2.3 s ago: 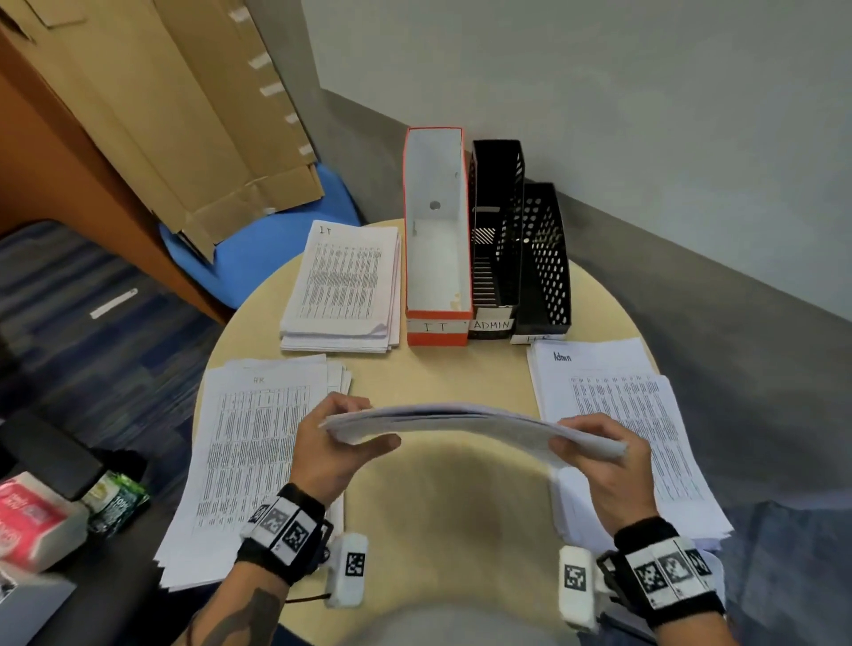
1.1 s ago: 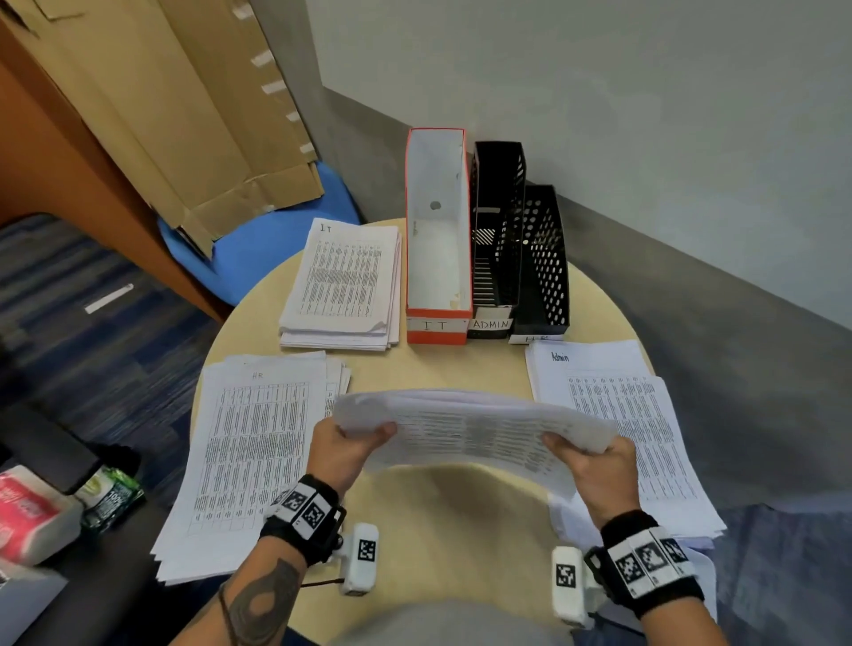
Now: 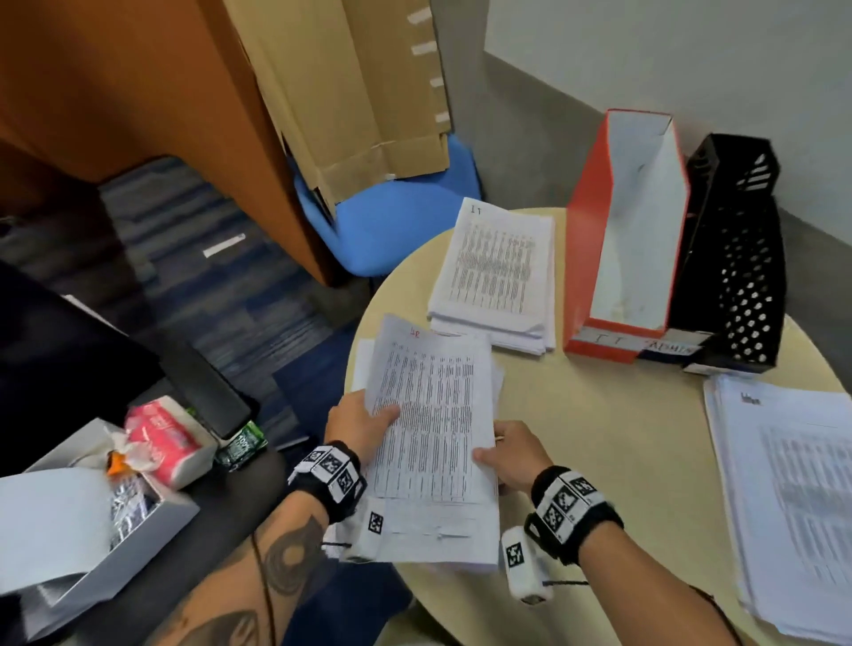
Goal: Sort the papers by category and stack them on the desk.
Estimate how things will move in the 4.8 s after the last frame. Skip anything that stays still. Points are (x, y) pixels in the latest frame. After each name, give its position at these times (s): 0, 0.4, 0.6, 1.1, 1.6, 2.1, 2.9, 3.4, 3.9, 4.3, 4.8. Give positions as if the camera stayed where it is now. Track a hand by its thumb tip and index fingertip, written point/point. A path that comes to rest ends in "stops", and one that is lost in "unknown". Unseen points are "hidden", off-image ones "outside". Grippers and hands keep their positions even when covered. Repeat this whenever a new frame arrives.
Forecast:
stack of papers marked HR: (363, 366) (363, 366) (393, 468) (444, 452) (661, 400) (702, 434) (709, 440) (678, 434) (743, 447) (713, 473) (683, 451)
left hand: (400, 406)/(387, 403) (401, 447)/(354, 442) (372, 481)/(359, 473) (399, 470)/(400, 445) (599, 409)/(584, 369) (647, 435)/(630, 410) (649, 416)/(646, 405) (631, 438)/(595, 390) (670, 418)/(632, 416) (684, 423)/(623, 352) (575, 440)/(556, 401)
right hand: (475, 454)/(470, 446) (452, 446)/(483, 428) (453, 475)/(460, 436) (482, 471)/(488, 443) (688, 431)/(699, 408) (718, 443)/(729, 416) (719, 444)/(730, 421) (707, 446)/(726, 433) (796, 417)/outside (750, 457)/(772, 437) (742, 476)/(768, 446)

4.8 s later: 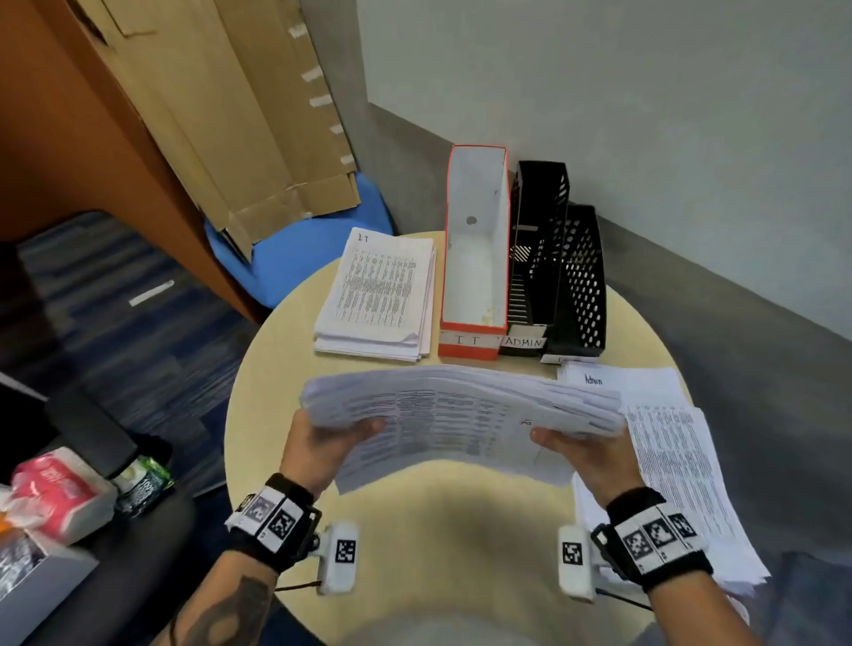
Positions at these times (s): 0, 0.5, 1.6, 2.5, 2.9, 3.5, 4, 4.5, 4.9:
stack of papers marked HR: (459, 420) (455, 445) (440, 400) (455, 410) (459, 409) (460, 413) (462, 410) (460, 421) (456, 429)
left hand: (386, 424)/(370, 392) (379, 454)/(371, 436) (383, 402)/(375, 393) (383, 356)/(386, 374) (370, 362)/(382, 372) (378, 360)/(381, 386) (426, 405)/(399, 379) (406, 424)/(395, 405) (396, 430)/(391, 413)
right hand: (532, 439)/(545, 410) (539, 468)/(542, 453) (518, 393)/(505, 397) (508, 412)/(463, 349) (499, 418)/(456, 350) (528, 414)/(496, 367) (525, 403)/(505, 390) (512, 414)/(498, 402) (523, 418)/(522, 420)

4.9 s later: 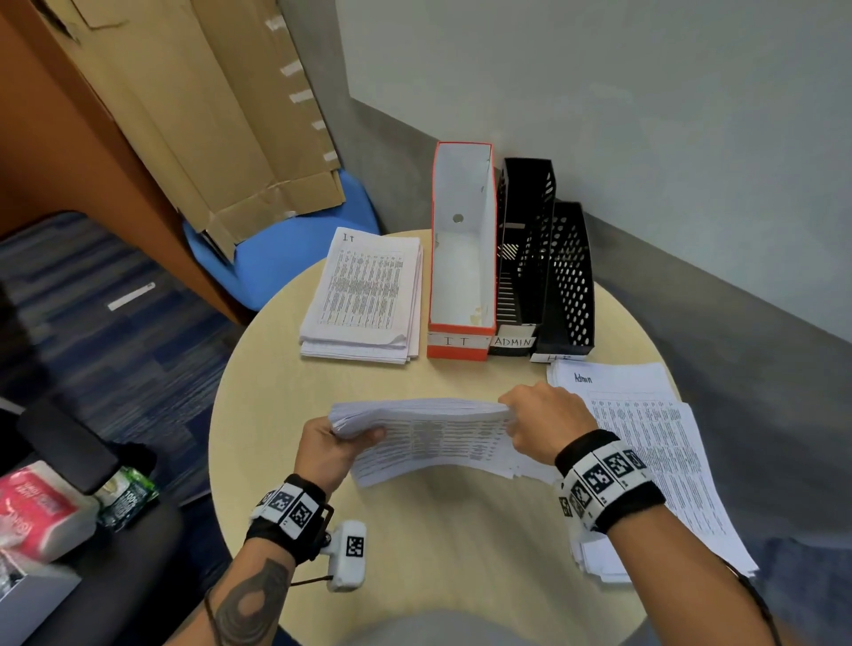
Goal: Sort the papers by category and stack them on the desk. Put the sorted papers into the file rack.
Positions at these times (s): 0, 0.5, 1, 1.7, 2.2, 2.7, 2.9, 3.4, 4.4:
stack of papers marked HR: (446, 434) (460, 437) (446, 409) (449, 352) (449, 410) (454, 418) (458, 431) (452, 425) (658, 269)
left hand: (385, 437)/(380, 420) (455, 433)/(464, 385) (407, 396)/(382, 411) (410, 385)/(399, 371) (412, 417)/(405, 393) (415, 426)/(408, 397) (420, 442)/(415, 413) (420, 433)/(416, 426) (484, 518)/(443, 420)
right hand: (514, 421)/(512, 424) (497, 413)/(486, 411) (564, 375)/(582, 349) (481, 380)/(496, 358) (480, 419)/(490, 404) (482, 432)/(496, 412) (473, 443)/(505, 419) (475, 450)/(485, 433) (693, 268)/(699, 245)

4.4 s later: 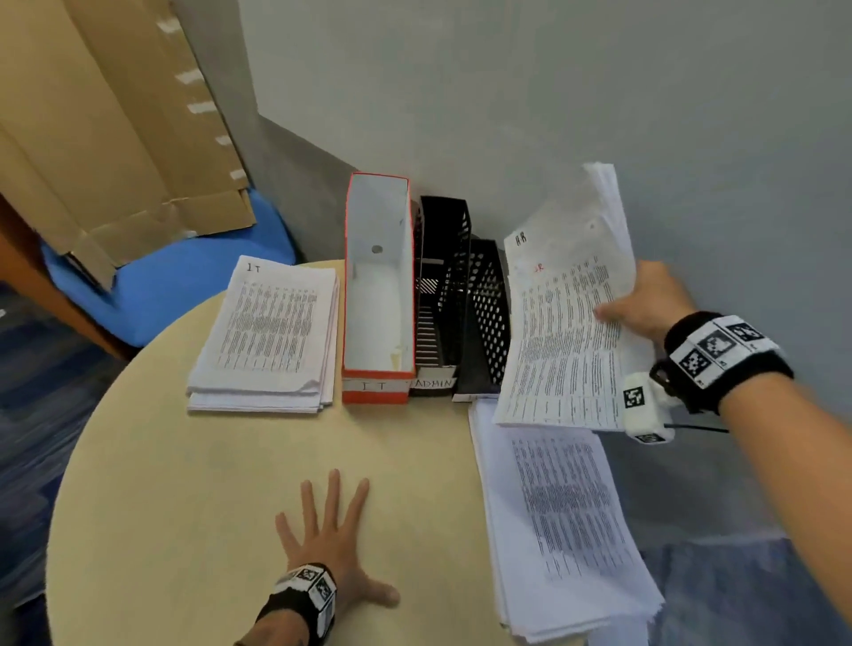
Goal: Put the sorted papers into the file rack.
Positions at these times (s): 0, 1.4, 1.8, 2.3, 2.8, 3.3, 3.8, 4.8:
stack of papers marked HR: (566, 313) (515, 288) (498, 306) (490, 300) (492, 299) (502, 308) stops
stack of papers marked Admin: (562, 513) (562, 513) (562, 513) (562, 513) (562, 513) (547, 509) (535, 545) (396, 502)
left hand: (405, 593)/(360, 476) (383, 576)/(376, 506) (373, 558)/(384, 505) (375, 552)/(371, 487) (373, 578)/(371, 493) (413, 578)/(364, 470) (408, 588)/(367, 473) (337, 514)/(344, 484)
right hand: (596, 315)/(600, 292) (539, 275)/(539, 263) (507, 297)/(510, 278) (511, 303)/(513, 290) (509, 319)/(518, 292) (556, 487)/(590, 479) (565, 542)/(579, 529) (443, 537)/(421, 476)

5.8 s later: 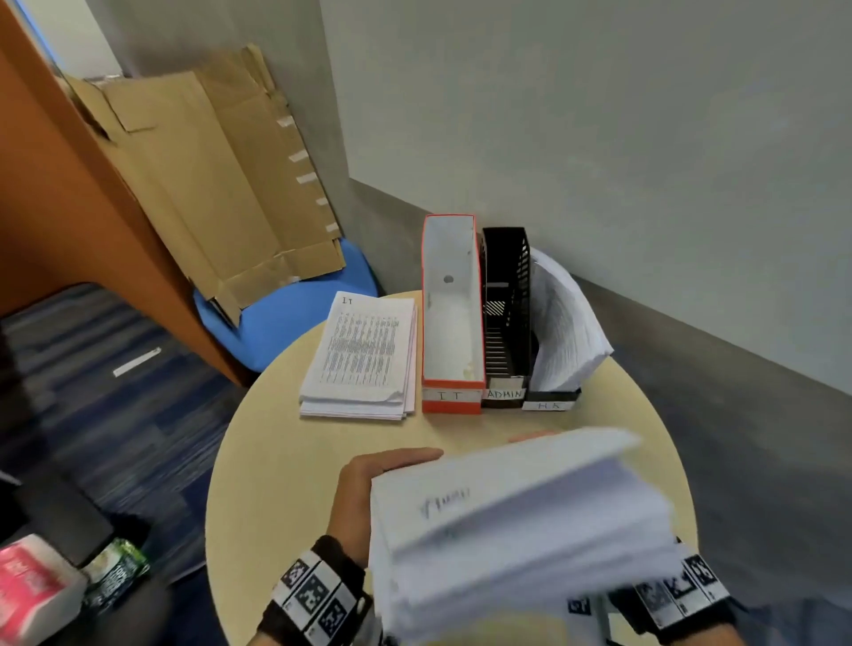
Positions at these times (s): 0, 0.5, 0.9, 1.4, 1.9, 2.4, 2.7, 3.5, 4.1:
stack of papers marked Admin: (519, 533) (487, 431) (460, 468) (479, 462) (469, 466) (477, 480) (471, 482) (497, 500) (530, 459)
left hand: (421, 466)/(433, 453) (426, 453)/(426, 437) (422, 469)/(412, 443) (442, 462)/(436, 436) (438, 472)/(421, 446) (438, 481)/(430, 450) (432, 476)/(428, 462) (456, 489)/(447, 474) (455, 501)/(450, 486)
right hand: (618, 475)/(568, 481) (508, 454)/(519, 450) (495, 473)/(500, 454) (502, 461)/(519, 432) (496, 481)/(505, 465) (498, 494)/(508, 468) (495, 495)/(497, 477) (524, 478)/(528, 468) (579, 406)/(574, 381)

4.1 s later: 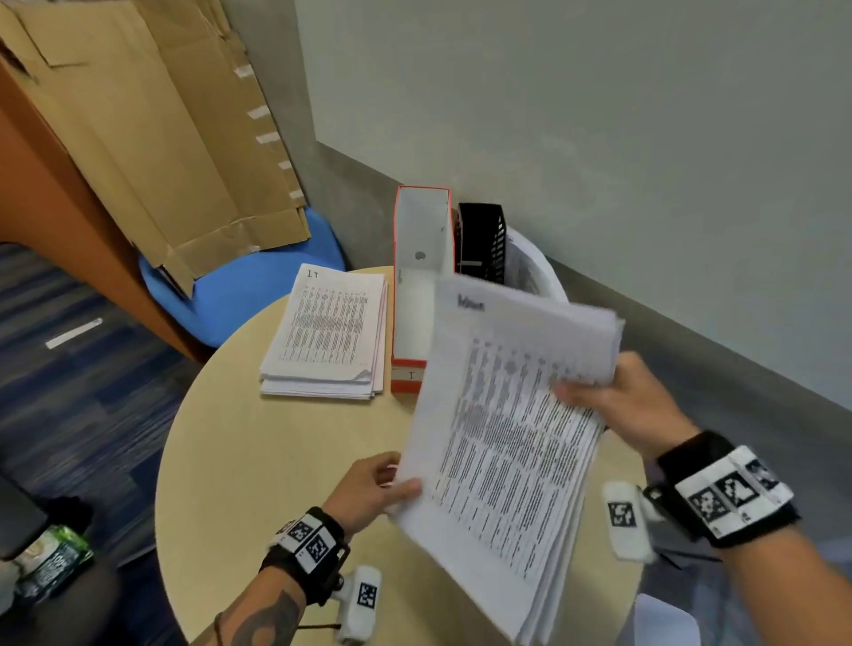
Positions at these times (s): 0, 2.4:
stack of papers marked Admin: (506, 446) (496, 267)
left hand: (425, 484)/(419, 468) (352, 487)/(390, 509)
right hand: (553, 391)/(549, 365) (515, 270)/(522, 285)

